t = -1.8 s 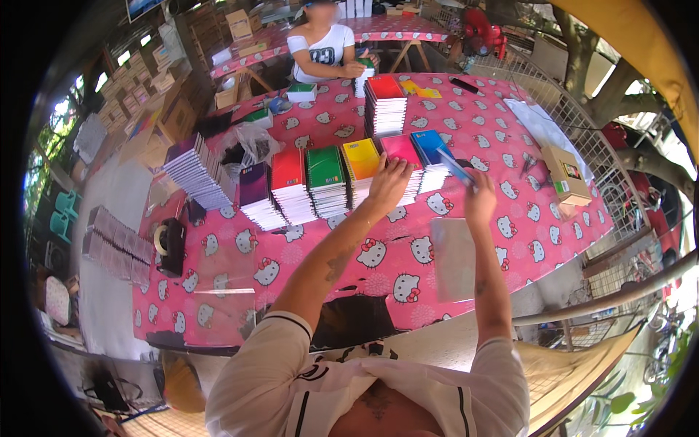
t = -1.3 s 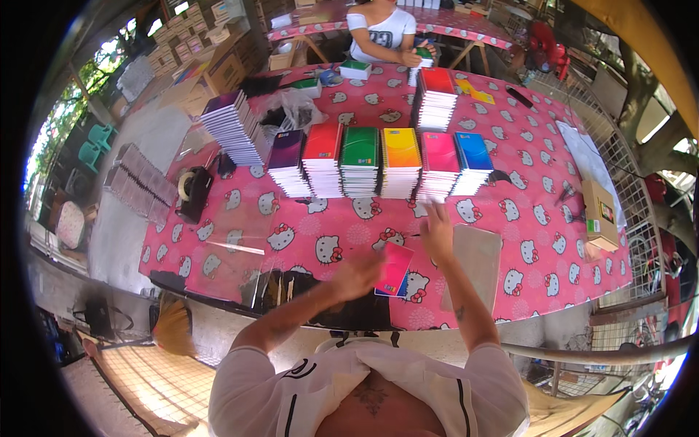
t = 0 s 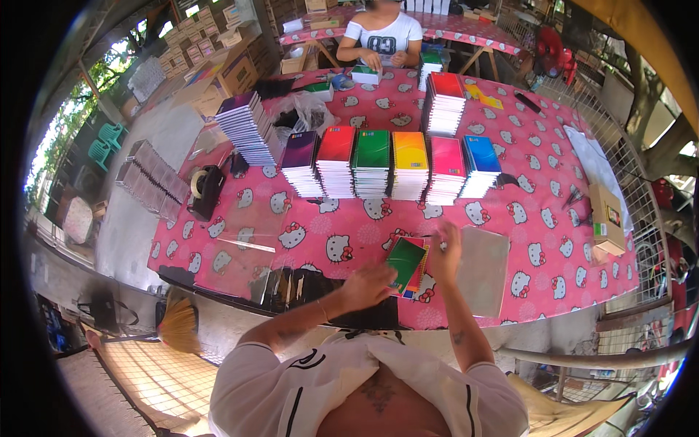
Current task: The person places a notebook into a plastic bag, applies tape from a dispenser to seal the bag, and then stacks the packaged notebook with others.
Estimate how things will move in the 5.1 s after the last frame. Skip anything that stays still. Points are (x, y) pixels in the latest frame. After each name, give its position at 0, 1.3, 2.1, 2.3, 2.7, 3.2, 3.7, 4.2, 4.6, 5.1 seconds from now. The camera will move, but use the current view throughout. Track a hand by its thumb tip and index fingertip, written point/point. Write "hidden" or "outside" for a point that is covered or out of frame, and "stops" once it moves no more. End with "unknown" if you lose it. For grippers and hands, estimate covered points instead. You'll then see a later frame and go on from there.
bundle of spiral notebooks: hidden (404, 266) (400, 264) (370, 272) (327, 289) (330, 281) (328, 280) (328, 278) (231, 245) (263, 242)
left hand: (387, 286)/(395, 272) (310, 218)/(313, 205) (396, 241)/(387, 229) (357, 270)/(364, 262) (315, 307)/(314, 275) (329, 297)/(326, 256) (314, 295)/(317, 257) (322, 299)/(322, 263) (227, 239)/(229, 239) (257, 234)/(248, 237)
right hand: (432, 234)/(439, 220) (412, 285)/(408, 279) (415, 245)/(420, 249) (379, 260)/(384, 259) (345, 306)/(371, 266) (312, 295)/(351, 262) (318, 294)/(341, 269) (320, 291)/(333, 264) (273, 261)/(277, 233) (282, 242)/(290, 240)

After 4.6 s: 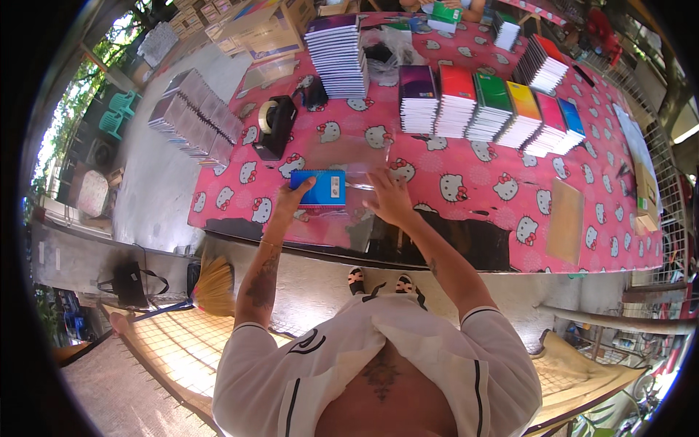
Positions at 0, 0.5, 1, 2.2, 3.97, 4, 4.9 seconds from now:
bundle of spiral notebooks: (318, 188) (352, 184) (352, 185) (347, 181) (339, 183) stops
clear plastic wrapper: (344, 184) (350, 193) (347, 197) (337, 183) (331, 182) stops
left hand: (312, 180)/(309, 182) (347, 174)/(327, 179) (327, 195)/(323, 199) (324, 147)/(324, 145) (341, 195)/(346, 181) (343, 196)/(347, 181) (258, 162)/(259, 165)
right hand: (365, 205)/(371, 173) (378, 183)/(381, 181) (382, 211)/(384, 206) (326, 215)/(333, 192) (369, 188)/(368, 172) (358, 193)/(356, 177) (353, 204)/(353, 191)

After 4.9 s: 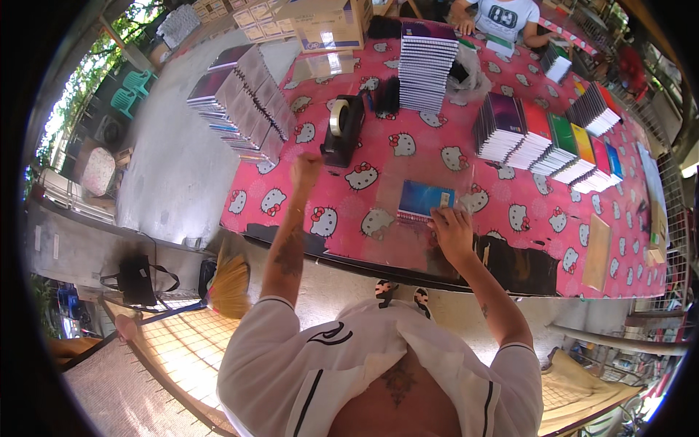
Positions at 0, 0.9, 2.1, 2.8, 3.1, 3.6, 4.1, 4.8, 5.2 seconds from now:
bundle of spiral notebooks: (425, 202) (434, 202) (431, 207) (431, 207) (433, 214) (430, 209) (438, 220) (423, 208) (423, 208)
clear plastic wrapper: (425, 202) (439, 205) (429, 204) (429, 204) (435, 209) (434, 205) (443, 218) (426, 207) (426, 207)
left hand: (318, 162)/(318, 166) (432, 220)/(432, 208) (331, 153)/(333, 153) (410, 191)/(419, 186) (432, 191)/(441, 188) (425, 191)/(427, 182) (420, 213)/(427, 198) (320, 147)/(309, 141) (312, 163)/(314, 167)
right hand: (431, 224)/(433, 212) (431, 180)/(433, 175) (452, 171)/(455, 158) (443, 193)/(450, 166) (434, 234)/(436, 208) (433, 174)/(430, 163) (435, 215)/(433, 199) (426, 199)/(435, 182) (432, 199)/(434, 178)

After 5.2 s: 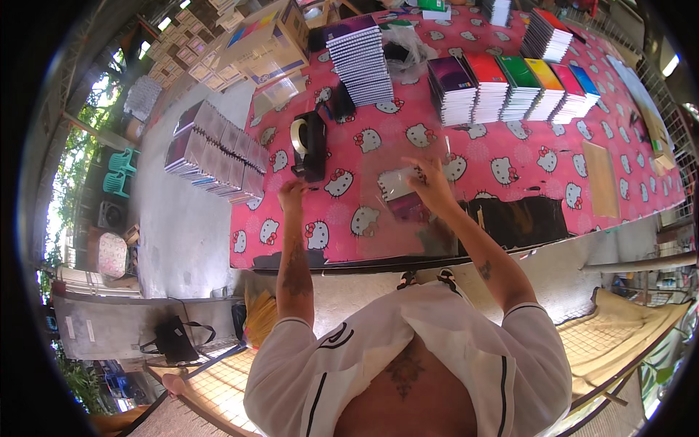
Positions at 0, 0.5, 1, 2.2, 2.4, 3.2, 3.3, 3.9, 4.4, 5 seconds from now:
left hand: (297, 183)/(301, 186) (405, 163)/(403, 152) (427, 191)/(419, 159) (306, 172)/(302, 169) (377, 186)/(383, 176) (409, 181)/(414, 175) (412, 181)/(418, 162) (402, 198)/(401, 177) (405, 184)/(401, 171) (308, 156)/(310, 156)
right hand: (411, 180)/(406, 161) (416, 178)/(421, 154) (425, 208)/(418, 210) (398, 204)/(399, 187) (390, 202)/(390, 184) (412, 221)/(406, 198) (412, 219)/(405, 196) (415, 199)/(407, 169) (415, 189)/(416, 167) (417, 180)/(418, 164)

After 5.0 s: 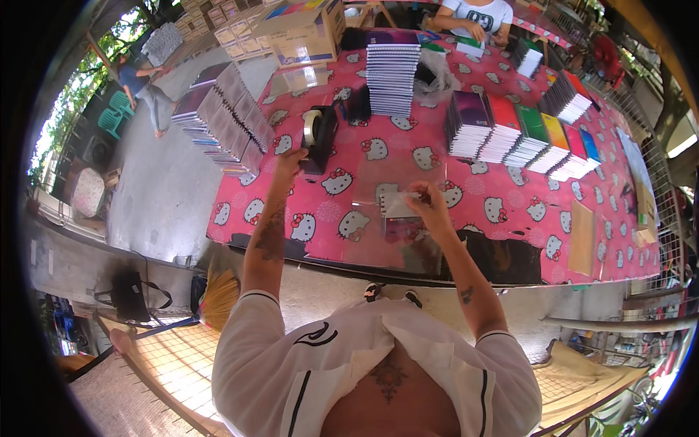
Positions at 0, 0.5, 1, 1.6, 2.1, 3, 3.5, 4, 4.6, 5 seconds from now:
bundle of spiral notebooks: (403, 212) (400, 211) (400, 216) (400, 208) (399, 210) (399, 208) (256, 225) (237, 187) (289, 179) (289, 179)
clear plastic wrapper: (403, 210) (400, 209) (400, 213) (400, 207) (399, 208) (399, 208) (256, 225) (237, 187) (289, 179) (289, 179)
blue notebook: hidden hidden hidden hidden hidden (586, 141) (586, 141) (586, 141) (594, 146) (589, 198)
pink notebook: hidden hidden hidden hidden hidden (570, 136) (570, 136) (570, 136) (582, 141) (577, 158)
left hand: (304, 150)/(305, 151) (392, 224)/(392, 175) (389, 212)/(399, 195) (382, 184)/(377, 167) (296, 161)/(298, 160) (374, 183)/(385, 171) (257, 223)/(233, 222) (238, 181)/(218, 194) (574, 176)/(583, 154) (566, 175)/(574, 165)
right hand: (407, 199)/(411, 184) (399, 226)/(407, 186) (400, 222)/(403, 200) (408, 199)/(412, 184) (409, 200)/(411, 187) (438, 197)/(435, 189) (436, 199)/(434, 195) (488, 232)/(488, 225) (583, 165)/(584, 148) (587, 206)/(589, 202)

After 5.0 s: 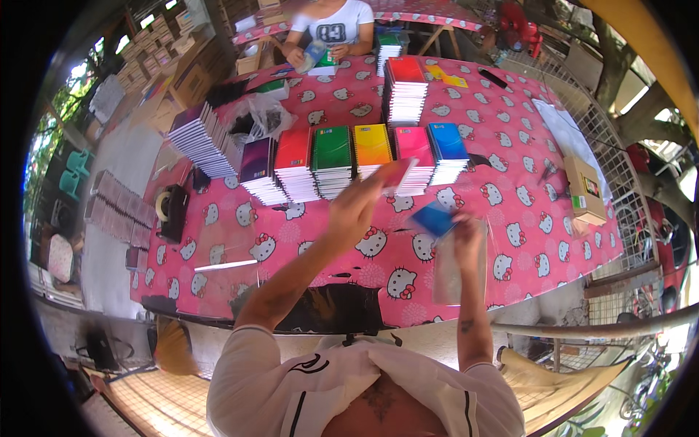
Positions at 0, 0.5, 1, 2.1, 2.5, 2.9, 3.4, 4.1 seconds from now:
blue notebook: (434, 220) (390, 267) (390, 267) hidden hidden hidden hidden hidden
pink notebook: (394, 174) (371, 265) hidden hidden hidden hidden hidden hidden
red notebook: (294, 149) (287, 148) (373, 265) hidden hidden hidden hidden hidden
red notebook: hidden hidden (290, 152) (347, 213) (350, 263) (366, 265) (366, 265) hidden
left hand: (377, 202)/(384, 187) (283, 175)/(283, 154) (366, 267)/(364, 241) (341, 258)/(354, 243) (344, 222)/(347, 224) (331, 197)/(325, 188) (269, 178)/(267, 161) (354, 257)/(349, 253)
right hand: (452, 224)/(453, 219) (343, 176)/(330, 158) (402, 233)/(402, 214) (375, 286)/(374, 274) (377, 280)/(375, 273) (401, 278)/(399, 270) (395, 277)/(394, 269) (370, 250)/(378, 250)

